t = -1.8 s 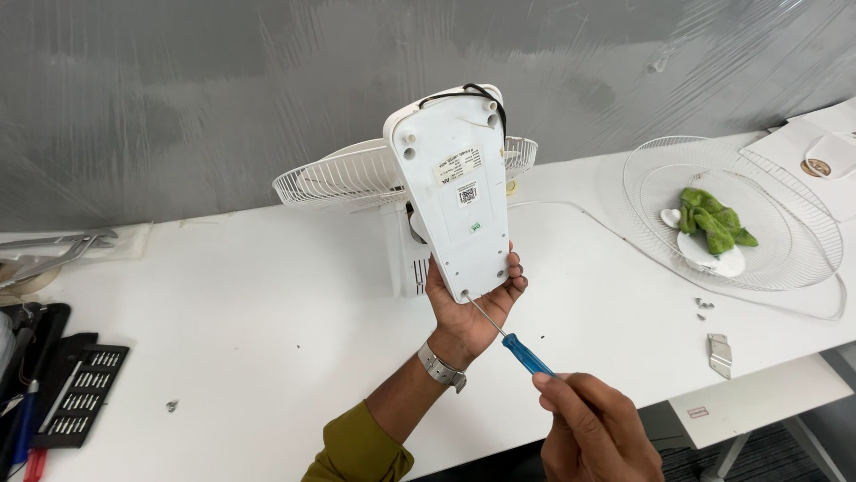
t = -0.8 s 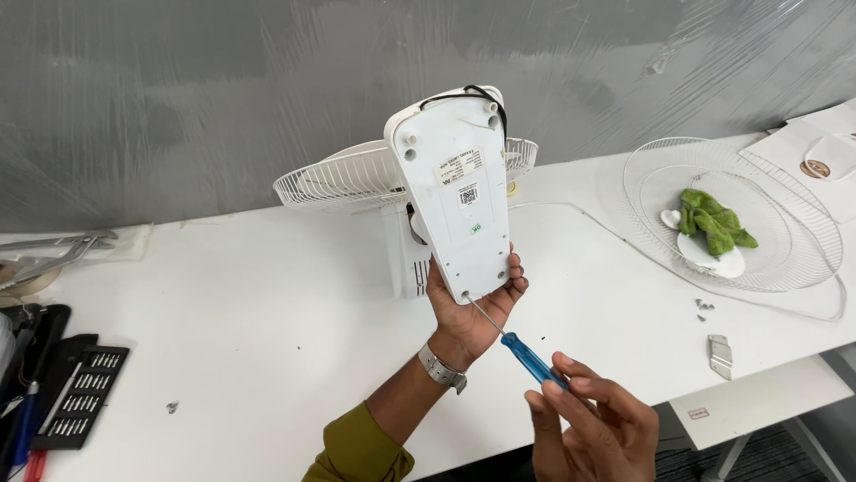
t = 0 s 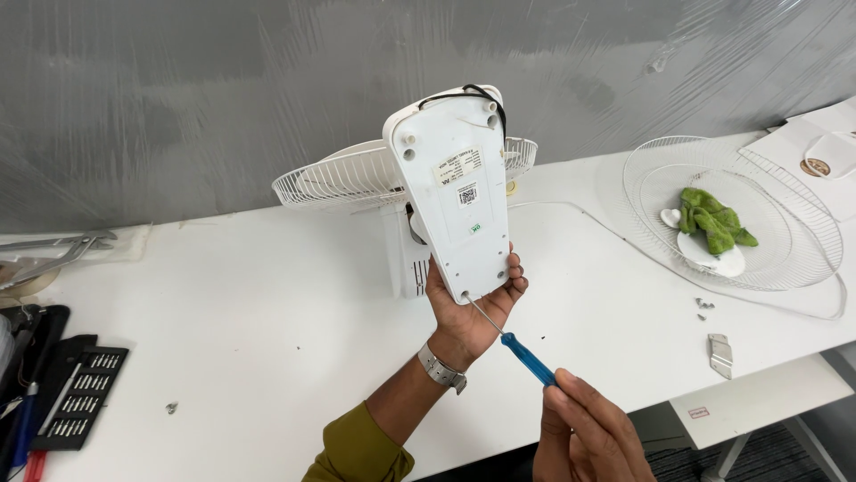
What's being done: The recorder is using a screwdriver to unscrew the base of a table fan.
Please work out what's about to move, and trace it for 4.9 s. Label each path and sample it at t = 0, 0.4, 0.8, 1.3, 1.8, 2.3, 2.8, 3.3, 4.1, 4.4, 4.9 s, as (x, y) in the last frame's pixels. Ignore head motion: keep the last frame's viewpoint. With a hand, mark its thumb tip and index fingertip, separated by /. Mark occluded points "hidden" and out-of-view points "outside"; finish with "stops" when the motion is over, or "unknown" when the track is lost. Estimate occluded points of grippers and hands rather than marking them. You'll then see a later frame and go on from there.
right hand: (544, 395)/(554, 388) (554, 389)/(574, 381) (541, 393)/(555, 380) (549, 389)/(566, 381) (559, 390)/(574, 383) (532, 401)/(542, 394) (562, 406)/(574, 391) (551, 406)/(558, 395) (544, 409)/(561, 402) (568, 394)/(581, 393) (552, 399)/(565, 398)

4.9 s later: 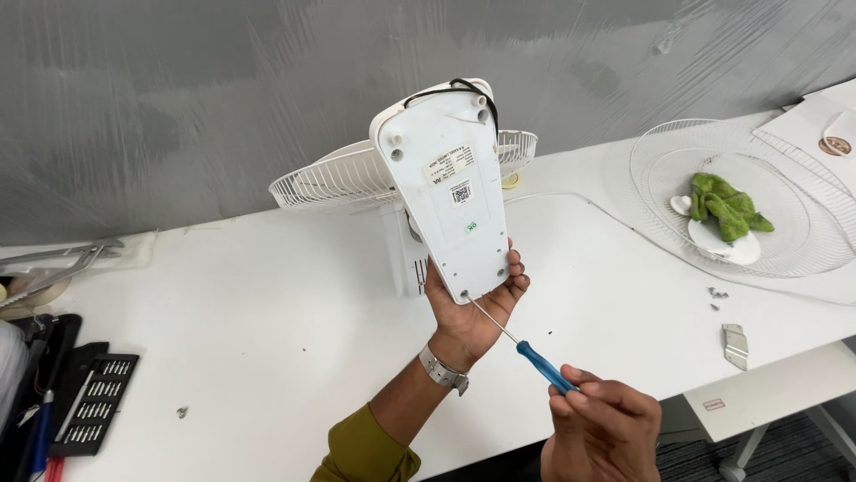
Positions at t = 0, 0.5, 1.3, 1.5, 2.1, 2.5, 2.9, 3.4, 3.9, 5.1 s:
white table fan: (441, 190) (439, 191) (441, 189) (440, 189) (439, 190) (438, 193) (429, 201) (426, 203) (448, 201) (501, 244)
blue-handled screwdriver: (526, 349) (520, 353) (523, 348) (515, 350) (540, 342) (562, 244) (546, 166) (585, 274) (536, 370) (568, 357)
left hand: (431, 247)/(505, 241) (431, 245)/(504, 242) (431, 246)/(507, 240) (429, 247)/(507, 240) (428, 244)/(502, 240) (427, 245)/(494, 238) (420, 254)/(467, 243) (406, 253)/(431, 231) (450, 229)/(456, 186) (617, 320)/(634, 262)
right hand: (555, 395)/(568, 394) (554, 406)/(570, 399) (555, 383)/(574, 366) (553, 391)/(571, 380) (580, 395)/(605, 382) (635, 290)/(677, 283) (608, 204)/(654, 197) (665, 306)/(709, 292) (563, 306)/(538, 300) (579, 307)/(575, 304)

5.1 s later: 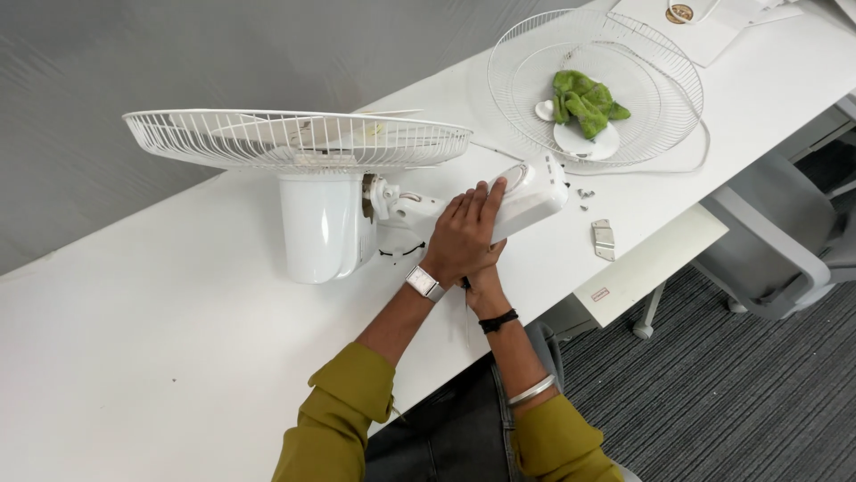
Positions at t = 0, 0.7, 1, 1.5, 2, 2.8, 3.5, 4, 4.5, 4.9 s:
white table fan: (368, 190) (369, 184) (354, 185) (335, 177) (271, 193) (264, 248) (287, 236) (247, 267) (234, 287) (243, 286)
blue-handled screwdriver: (467, 285) (490, 255) (487, 256) hidden hidden hidden hidden (553, 255) (463, 292) (344, 313)
left hand: (499, 239)/(498, 179) (487, 222)/(475, 155) (480, 222)/(467, 153) (402, 225)/(380, 171) (270, 349)/(263, 283) (263, 349)/(270, 249) (242, 289)/(286, 194) (173, 319)/(231, 224) (144, 354)/(212, 255) (153, 351)/(222, 249)
right hand: (468, 235)/(465, 232) (472, 235)/(468, 240) (471, 244)/(469, 246) (465, 252)/(472, 252) (564, 219)/(568, 223) (572, 232)/(581, 219) (495, 239)/(493, 239) (624, 211)/(600, 219) (570, 265)/(578, 257) (374, 324)/(395, 323)

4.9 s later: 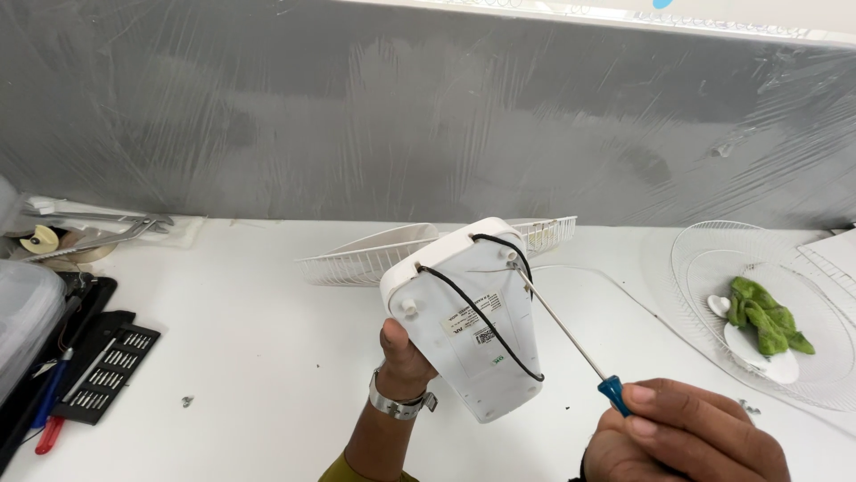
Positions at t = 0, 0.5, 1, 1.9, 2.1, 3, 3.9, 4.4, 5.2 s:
white table fan: (463, 312) (469, 316) (478, 315) (472, 322) (469, 323) (497, 336) (493, 320) (478, 320) (479, 305)
blue-handled screwdriver: (609, 386) (606, 372) (595, 365) (580, 348) (583, 345) (657, 338) (626, 323) (646, 301) (625, 295)
left hand: (388, 329)/(455, 276) (393, 333)/(456, 283) (403, 327)/(465, 280) (398, 326)/(494, 254) (394, 328)/(492, 256) (431, 332)/(524, 274) (420, 319)/(501, 273) (405, 313)/(499, 254) (396, 299)/(499, 245)
right hand: (656, 411)/(647, 416) (647, 398)/(657, 413) (618, 400)/(666, 451) (602, 390)/(658, 446) (610, 389)/(674, 429) (696, 335)/(725, 401) (685, 388)/(667, 339) (654, 281)/(687, 364) (644, 344)/(680, 295)

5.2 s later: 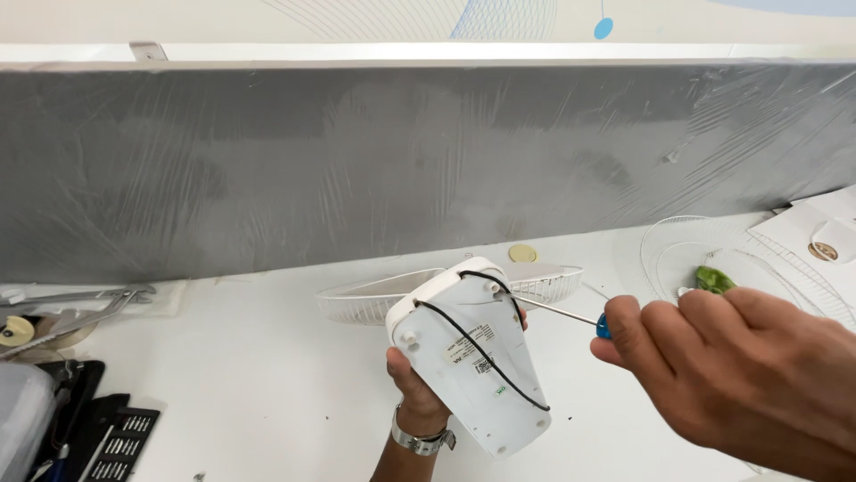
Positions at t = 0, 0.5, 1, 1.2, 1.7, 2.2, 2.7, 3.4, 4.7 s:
white table fan: (465, 348) (489, 355) (492, 352) (494, 351) (507, 352) (504, 345) (503, 351) (504, 348) (501, 332)
blue-handled screwdriver: (602, 325) (581, 318) (618, 327) (620, 336) (602, 329) (613, 332) (591, 323) (575, 308) (609, 309)
left hand: (383, 357)/(478, 283) (419, 344)/(503, 295) (426, 354)/(499, 300) (431, 347)/(488, 304) (452, 352)/(512, 310) (448, 339)/(507, 299) (447, 344)/(512, 298) (453, 345)/(513, 298) (454, 326)/(502, 281)
right hand: (624, 373)/(651, 322) (657, 361)/(617, 318) (649, 357)/(633, 344) (636, 356)/(619, 347) (672, 367)/(635, 335) (627, 349)/(615, 361) (658, 352)/(617, 314) (652, 358)/(603, 317) (608, 332)/(626, 320)

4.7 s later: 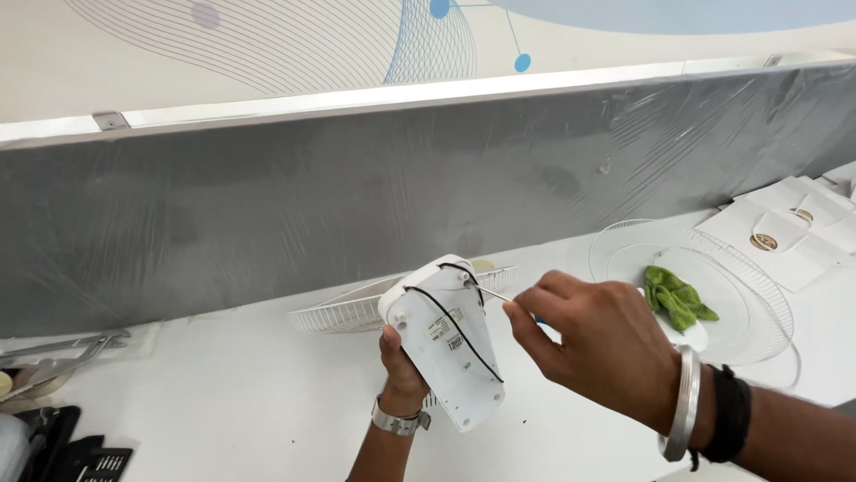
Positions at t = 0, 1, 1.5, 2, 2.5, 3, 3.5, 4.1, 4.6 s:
white table fan: (437, 335) (443, 336) (420, 339) (412, 348) (418, 350) (414, 351) (430, 349) (435, 343) (444, 342)
blue-handled screwdriver: (510, 301) (499, 302) (519, 322) (512, 333) (519, 322) (502, 306) (518, 316) (508, 310) (520, 320)
left hand: (388, 333)/(439, 288) (399, 327)/(449, 294) (364, 337)/(426, 284) (353, 347)/(423, 291) (361, 345)/(424, 292) (358, 348)/(426, 294) (378, 349)/(435, 299) (387, 339)/(441, 295) (399, 336)/(447, 299)
right hand: (507, 321)/(526, 309) (560, 368)/(571, 380) (541, 305)/(579, 369) (520, 368)/(589, 365) (523, 311)/(525, 352) (560, 315)/(531, 292) (519, 321)/(517, 324) (532, 342)/(511, 293) (540, 345)/(515, 331)

